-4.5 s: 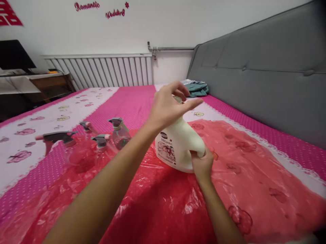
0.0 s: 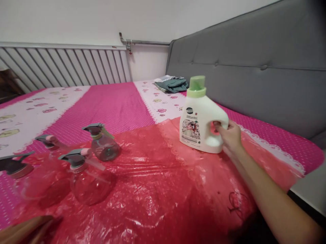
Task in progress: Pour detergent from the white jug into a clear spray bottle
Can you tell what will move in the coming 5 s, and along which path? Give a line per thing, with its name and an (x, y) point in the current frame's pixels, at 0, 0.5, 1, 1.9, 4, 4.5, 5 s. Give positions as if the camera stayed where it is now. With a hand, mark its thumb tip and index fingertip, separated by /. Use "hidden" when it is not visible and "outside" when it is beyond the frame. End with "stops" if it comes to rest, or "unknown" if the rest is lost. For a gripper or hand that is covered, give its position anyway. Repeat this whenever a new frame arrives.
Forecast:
green jug cap: (197, 87) (204, 87) hidden hidden hidden (204, 90) (204, 90)
right hand: (213, 120)/(219, 123) (211, 125)/(214, 125) (200, 159)/(202, 155) (195, 162)/(198, 160) (192, 159)/(201, 168) (174, 119)/(171, 164) (213, 107)/(186, 167)

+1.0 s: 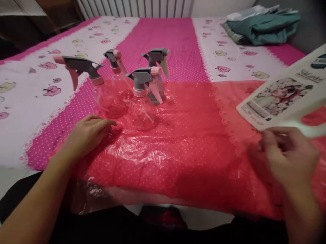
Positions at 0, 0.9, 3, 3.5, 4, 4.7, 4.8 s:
left hand: (112, 126)/(116, 126) (121, 130)/(120, 124) (119, 130)/(118, 127) unknown
right hand: (265, 135)/(267, 133) (249, 136)/(250, 137) (251, 131)/(253, 145) unknown

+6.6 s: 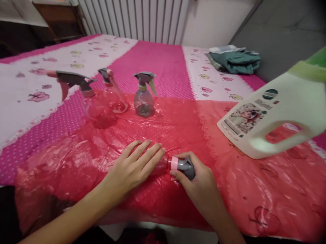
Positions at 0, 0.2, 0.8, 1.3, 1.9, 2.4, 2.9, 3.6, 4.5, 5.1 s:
clear pink spray bottle: (154, 165) (157, 165) (158, 168) (155, 166) (154, 164) (156, 164) (156, 163) (152, 156) (155, 161) (154, 159)
grey and pink spray head: (185, 167) (186, 167) (182, 171) (177, 173) (174, 162) (182, 164) (180, 162) (175, 160) (181, 154) (176, 179)
left hand: (154, 161)/(164, 151) (156, 160)/(164, 152) (148, 162)/(163, 151) (142, 171)/(162, 154) (141, 169)/(160, 151) (143, 170)/(162, 151) (146, 170)/(163, 151) (145, 166)/(159, 143) (145, 166)/(161, 147) (145, 167)/(162, 148)
right hand: (173, 168)/(176, 162) (173, 168)/(178, 165) (173, 170)/(175, 169) (177, 176)/(171, 164) (196, 164)/(182, 165) (203, 157)/(197, 145) unknown

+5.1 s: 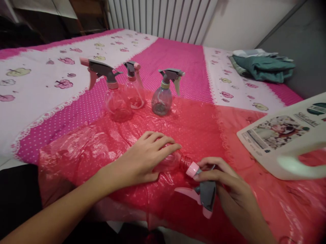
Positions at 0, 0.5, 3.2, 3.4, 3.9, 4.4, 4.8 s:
white detergent jug: (290, 138) (290, 138) hidden hidden hidden (246, 156) (251, 155)
clear pink spray bottle: (166, 159) (158, 150) (146, 142) (148, 141) (150, 141) (156, 145) (156, 145)
grey and pink spray head: (205, 188) (257, 193) (179, 114) stops
left hand: (159, 167)/(179, 150) (156, 163)/(172, 137) (141, 152)/(144, 120) (142, 152)/(145, 120) (143, 154)/(146, 117) (133, 149)/(135, 104) unknown
right hand: (211, 175)/(196, 183) (237, 178)/(243, 180) unknown

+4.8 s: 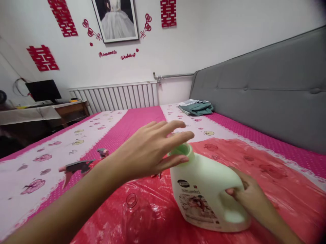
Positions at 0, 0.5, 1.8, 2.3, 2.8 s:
white detergent jug: (205, 192) (204, 189) (213, 184) stops
green jug cap: (180, 150) (190, 151) (203, 127) (202, 132) (200, 126)
left hand: (188, 153)/(191, 141) (196, 132)/(187, 144) (211, 120)/(209, 118) (218, 126)/(192, 123) (209, 118)/(201, 121)
right hand: (220, 187)/(215, 176) (222, 183)/(219, 179) (219, 177)/(219, 167) (221, 180)/(219, 166) (222, 179)/(220, 167)

